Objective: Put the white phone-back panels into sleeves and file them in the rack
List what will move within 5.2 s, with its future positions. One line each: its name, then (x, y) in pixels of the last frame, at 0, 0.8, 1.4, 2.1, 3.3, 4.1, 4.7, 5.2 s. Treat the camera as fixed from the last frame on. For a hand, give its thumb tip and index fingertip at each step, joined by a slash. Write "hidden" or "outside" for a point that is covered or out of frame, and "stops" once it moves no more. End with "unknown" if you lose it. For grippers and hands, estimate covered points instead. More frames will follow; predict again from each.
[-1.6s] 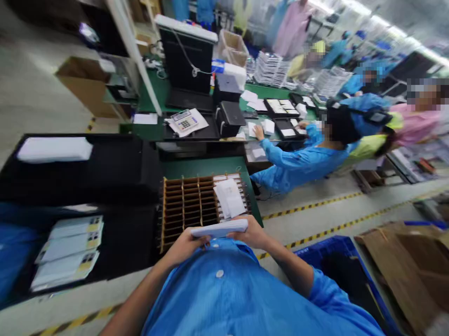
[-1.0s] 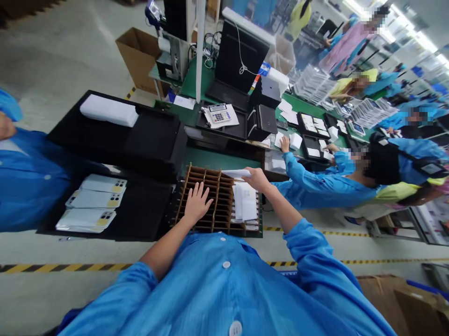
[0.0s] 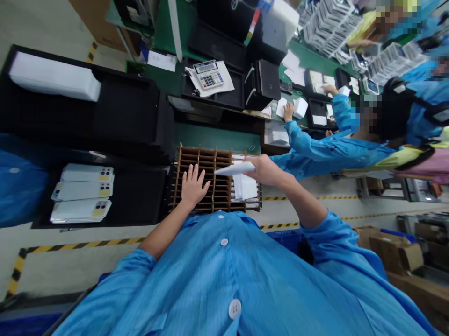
stack of sleeved white panels: (235, 169) (248, 207) (250, 207) (243, 210) (249, 209) (247, 208) (239, 207) (234, 204)
left hand: (209, 182)/(205, 170) (236, 206)/(237, 210) (234, 206)/(237, 207) (236, 209)/(238, 211) (237, 208)/(239, 210) (236, 209)/(238, 212) (234, 208)/(238, 209) (229, 205)/(231, 207)
right hand: (246, 172)/(243, 171) (256, 210)/(252, 208) (253, 211)/(251, 207) (249, 209)/(244, 210) (260, 217)/(260, 215) (251, 218)/(252, 202) (242, 211)/(239, 205) (238, 208)/(238, 207)

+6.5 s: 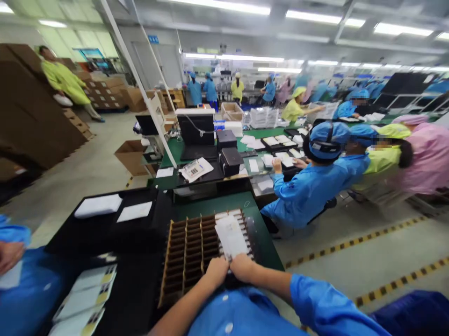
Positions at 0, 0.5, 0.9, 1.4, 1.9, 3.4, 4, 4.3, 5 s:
stack of sleeved white panels: (231, 236) (233, 232) (229, 230) (231, 237) (216, 257) (222, 253) (219, 258) (215, 268) (212, 271)
left hand: (228, 264)/(229, 267) (226, 245)/(227, 240) (240, 243)/(235, 233) (232, 234)/(227, 221) (222, 249)/(218, 230) (226, 250)/(224, 236) (221, 271)/(222, 253) (208, 276)/(216, 266) (208, 282)/(215, 267)
right hand: (234, 268)/(236, 271) (244, 232)/(243, 223) (235, 238)/(235, 225) (237, 243)/(233, 232) (221, 267)/(219, 250) (224, 244)/(234, 222) (221, 260)/(228, 227) (221, 279)/(220, 243) (220, 282)/(217, 249)

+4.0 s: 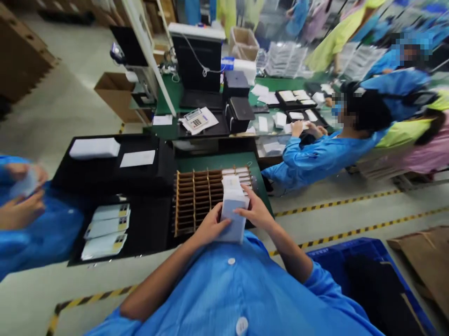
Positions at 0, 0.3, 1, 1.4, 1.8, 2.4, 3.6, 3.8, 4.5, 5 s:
stack of sleeved white panels: (233, 211) (237, 221) (238, 226) (236, 226) (232, 219) (227, 214) (219, 218) (218, 218) (218, 215) hidden
stack of sleeved white panels: (231, 181) (231, 181) (231, 181) (231, 181) (231, 181) (231, 181) (231, 181) (231, 181) (231, 181) (233, 192)
left hand: (232, 221)/(231, 207) (222, 224)/(230, 218) (224, 230)/(231, 219) (224, 229)/(229, 218) (220, 221)/(228, 215) (215, 220)/(217, 222) (218, 219)/(216, 224) (216, 220)/(215, 225) (214, 216)/(213, 219) (217, 213)/(220, 211)
right hand: (232, 212)/(238, 185) (236, 228)/(237, 199) (237, 231)/(237, 204) (236, 230)/(233, 206) (235, 220)/(227, 214) (232, 216)/(229, 212) (224, 220)/(225, 220) (225, 221)/(225, 222) (220, 217)/(223, 220) (243, 196)/(242, 191)

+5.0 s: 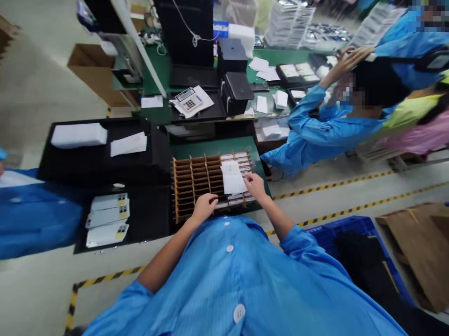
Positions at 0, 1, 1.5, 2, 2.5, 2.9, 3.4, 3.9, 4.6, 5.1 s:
stack of sleeved white panels: (234, 177) (221, 202) (224, 203) (224, 201) (224, 200) (229, 203) (229, 184) (225, 191) (220, 198) (220, 200)
left hand: (217, 198)/(220, 196) (231, 203)/(218, 172) (233, 194)/(227, 179) (217, 183)/(221, 174) (215, 183)/(215, 178) (226, 191)/(226, 182) (221, 191)/(222, 187) (216, 199)/(219, 199) (212, 201)/(214, 202) (215, 202)/(219, 201)
right hand: (243, 181)/(242, 176) (230, 200)/(219, 193) (212, 228)/(215, 191) (218, 227)/(215, 201) (226, 209)/(224, 203) (228, 200)/(231, 187) (232, 190)/(230, 181) (227, 195)/(227, 192) (228, 200)/(224, 198) (227, 199)/(224, 200)

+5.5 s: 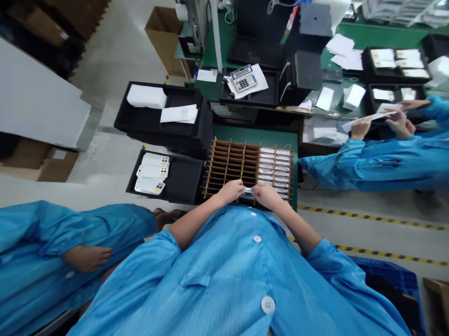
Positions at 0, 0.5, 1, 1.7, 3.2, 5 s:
left hand: (243, 192)/(244, 194) (241, 189)/(240, 194) (244, 190)/(243, 193) (224, 169)/(226, 163) (254, 158)/(249, 146) (256, 166)/(250, 153)
right hand: (254, 193)/(251, 193) (253, 191)/(252, 194) (252, 190)/(251, 192) (250, 196)/(247, 195) (304, 163)/(301, 161) unknown

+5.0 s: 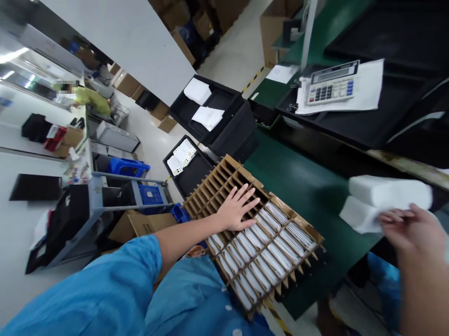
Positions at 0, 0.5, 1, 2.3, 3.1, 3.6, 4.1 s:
bundle of empty white sleeves: hidden (283, 295) (142, 262) (210, 263) (213, 260) (216, 254) (218, 253)
left hand: (254, 223)/(259, 200) (256, 224)/(262, 201) (158, 255)/(192, 228) (207, 248)/(217, 244) (237, 249)/(250, 231) (239, 229)/(247, 226) (238, 217)/(249, 219)

